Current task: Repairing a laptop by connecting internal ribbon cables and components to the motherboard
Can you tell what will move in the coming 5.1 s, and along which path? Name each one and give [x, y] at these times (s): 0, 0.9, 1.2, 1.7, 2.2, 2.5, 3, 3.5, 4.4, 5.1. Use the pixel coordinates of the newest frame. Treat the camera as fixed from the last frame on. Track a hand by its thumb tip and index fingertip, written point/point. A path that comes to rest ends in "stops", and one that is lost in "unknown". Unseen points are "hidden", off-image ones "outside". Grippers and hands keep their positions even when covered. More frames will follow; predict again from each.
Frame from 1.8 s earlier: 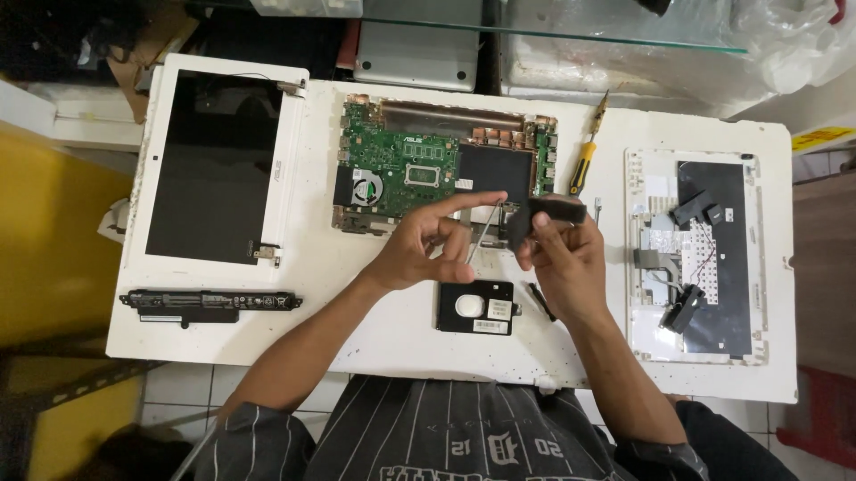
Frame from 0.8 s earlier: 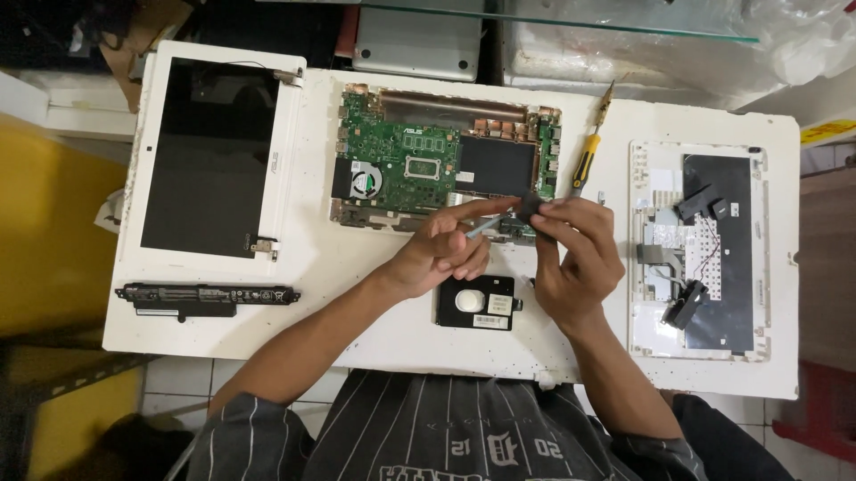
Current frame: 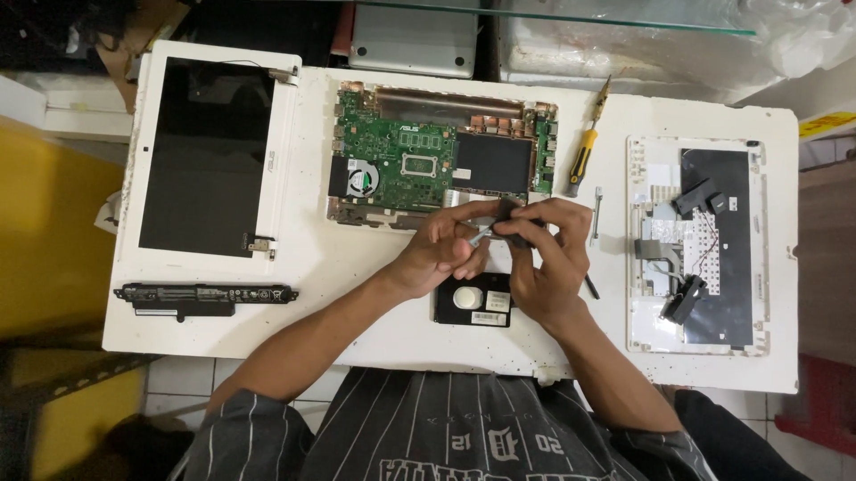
thin silver metal bracket: [483, 235] [485, 239] [492, 241] [495, 239] [493, 244] [492, 242] [494, 245] [492, 254] [493, 254] [504, 253]
dark folded sandpaper piece: [511, 220] [498, 240] [497, 247] [496, 248] [503, 244] [502, 238] [502, 244] [517, 231] [527, 228] [527, 236]
left hand: [466, 251]/[504, 209] [459, 258]/[510, 213] [472, 270]/[512, 214] [480, 274]/[508, 209] [483, 286]/[508, 211] [484, 284]/[506, 208] [488, 287]/[509, 213] [483, 294]/[506, 223] [484, 294]/[508, 214] [499, 302]/[513, 208]
right hand: [510, 222]/[500, 228] [486, 245]/[477, 241] [487, 259]/[482, 255] [483, 257]/[480, 255] [494, 254]/[490, 253] [494, 255]/[488, 256] [501, 248]/[489, 262] [520, 226]/[507, 242] [517, 225]/[516, 220] [519, 219]/[514, 218]

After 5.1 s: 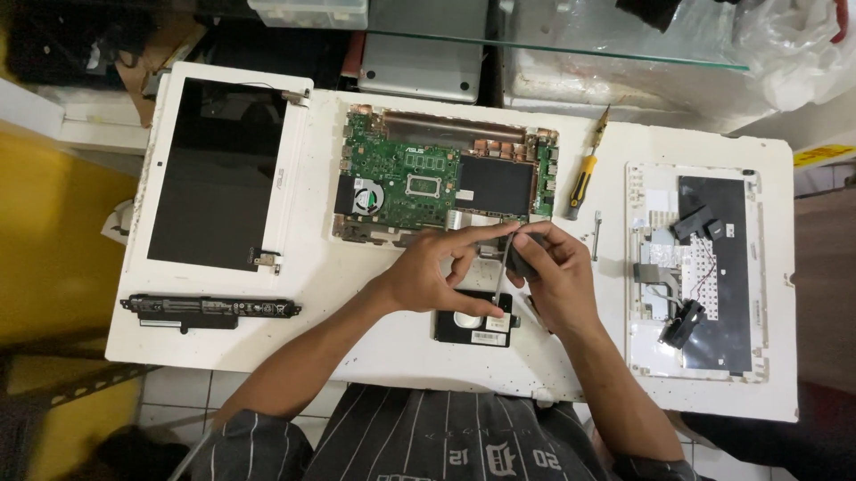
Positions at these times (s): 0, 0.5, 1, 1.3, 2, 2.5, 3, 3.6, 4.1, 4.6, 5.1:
thin silver metal bracket: [503, 271] [496, 265] [503, 262] [514, 247] [506, 249] [499, 251] [501, 248] [501, 243] [500, 246] [501, 251] [503, 253]
dark folded sandpaper piece: [526, 255] [526, 250] [534, 251] [537, 243] [536, 241] [527, 245] [527, 250] [526, 245] [525, 247] [530, 244] [533, 239]
left hand: [497, 319]/[511, 228] [497, 291]/[508, 223] [494, 300]/[512, 222] [498, 276]/[511, 235] [494, 256]/[498, 273] [492, 254]/[497, 271] [501, 257]/[506, 274] [500, 256]/[502, 271] [496, 260]/[500, 273] stops
right hand: [517, 238]/[513, 237] [512, 238]/[509, 236] [520, 239]/[516, 237] [536, 233]/[529, 233] [532, 230]/[529, 228] [520, 237]/[518, 228] [516, 241]/[514, 232] [511, 241]/[509, 231] [511, 243]/[508, 234] [524, 234]/[518, 227] [535, 227]/[524, 225]

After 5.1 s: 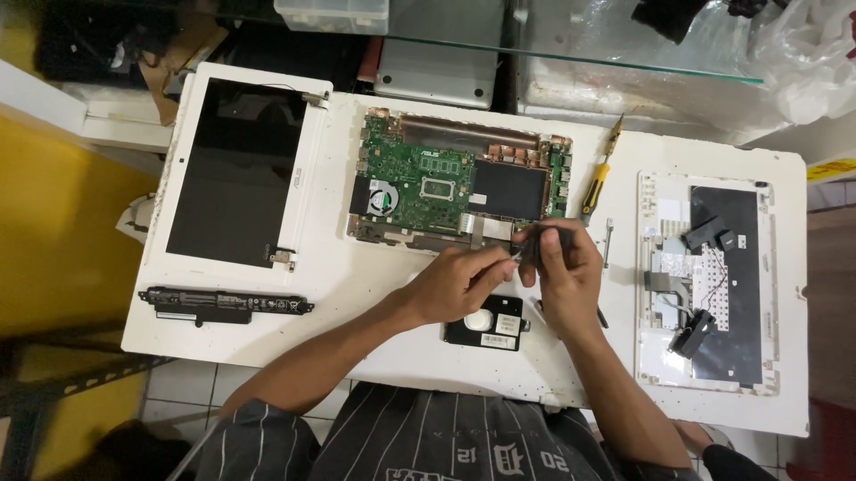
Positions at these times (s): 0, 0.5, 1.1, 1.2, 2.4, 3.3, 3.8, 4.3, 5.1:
thin silver metal bracket: [518, 255] [516, 249] [515, 247] [514, 248] [485, 212] [470, 189] stops
dark folded sandpaper piece: [547, 242] [549, 237] [540, 242] [536, 242] outside hidden hidden hidden hidden
left hand: [509, 264]/[511, 278] [506, 262]/[496, 277] [502, 261]/[496, 262] [499, 260]/[495, 259] [471, 223]/[468, 235] [457, 204]/[455, 204] [458, 206]/[454, 208] [459, 207]/[457, 206] [464, 205]/[461, 214]
right hand: [549, 230]/[538, 228] [538, 229]/[585, 226] [533, 227]/[531, 235] [526, 231]/[526, 234] outside outside outside outside [497, 181]/[474, 173]

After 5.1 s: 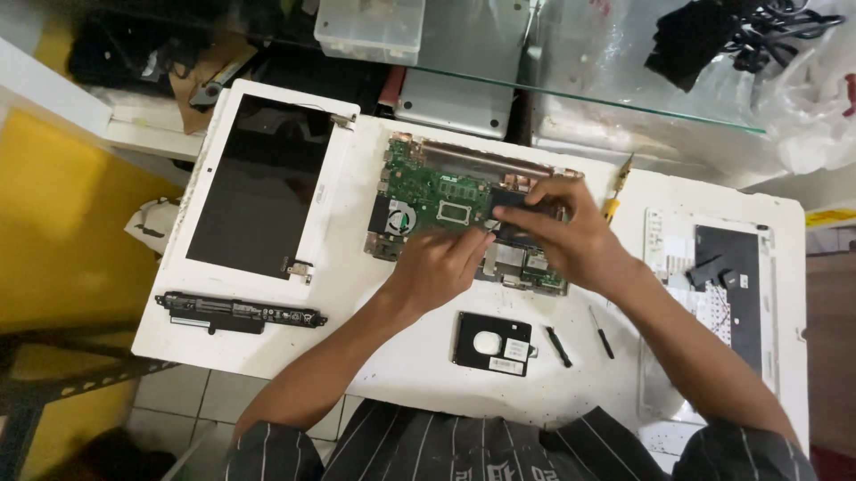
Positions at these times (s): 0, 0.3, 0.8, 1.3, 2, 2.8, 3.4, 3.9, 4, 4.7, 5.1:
thin silver metal bracket: [491, 228] [506, 244] [517, 248] stops
small black brush: [519, 204] [540, 230] [540, 242] [549, 241] [543, 239] [547, 236] [554, 231] [547, 244] [551, 237] [570, 218] [545, 242]
left hand: [486, 238]/[481, 246] [503, 257]/[500, 259] [510, 263]/[511, 276] [513, 258]/[515, 283] [511, 260]/[513, 281] [512, 269]/[512, 277] [513, 269]/[513, 268] stops
right hand: [520, 218]/[499, 210] [543, 228]/[524, 227] [541, 241]/[534, 244] [553, 244]/[550, 233] [560, 235]/[548, 236] [564, 228]/[540, 232] [559, 227]/[545, 231] [560, 234]/[545, 241] [561, 227]/[545, 234] [581, 214]/[563, 218] [569, 230]/[545, 241]

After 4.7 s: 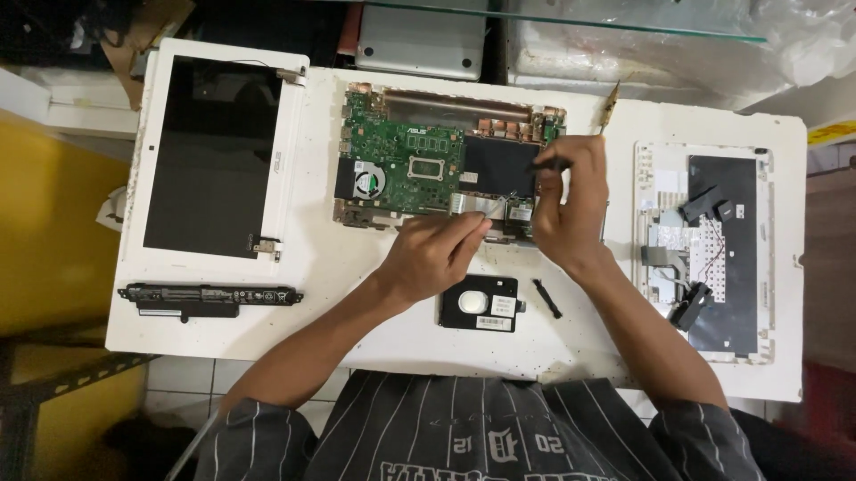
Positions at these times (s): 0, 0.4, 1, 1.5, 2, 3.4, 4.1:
thin silver metal bracket: [494, 210] [492, 206] [481, 207] [479, 205] [478, 202] [469, 199] [477, 192]
small black brush: [546, 164] [519, 194] [501, 196] [494, 191] [495, 188] [486, 183] [495, 182]
left hand: [487, 227]/[490, 228] [480, 224]/[487, 226] [475, 220]/[480, 214] [477, 220]/[481, 212] [470, 220]/[475, 211] [467, 213]/[468, 213] [468, 210]/[473, 205]
right hand: [558, 158]/[538, 165] [546, 177]/[519, 192] [511, 205]/[512, 197] [485, 203]/[487, 197] [498, 194]/[499, 189] [484, 198]/[479, 199] [518, 182]/[504, 184]

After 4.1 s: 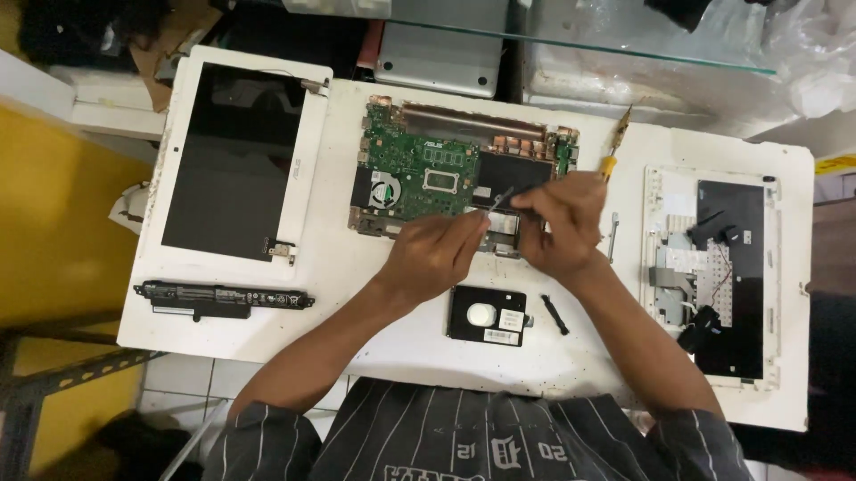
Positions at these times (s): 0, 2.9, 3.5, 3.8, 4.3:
thin silver metal bracket: [492, 206] [491, 180] [499, 220] [518, 233] [521, 233]
dark folded sandpaper piece: hidden hidden [536, 214] [540, 229] [539, 234]
left hand: [483, 223]/[488, 218] [471, 195]/[481, 184] [512, 234]/[515, 223] [532, 267]/[520, 231] [534, 285]/[524, 197]

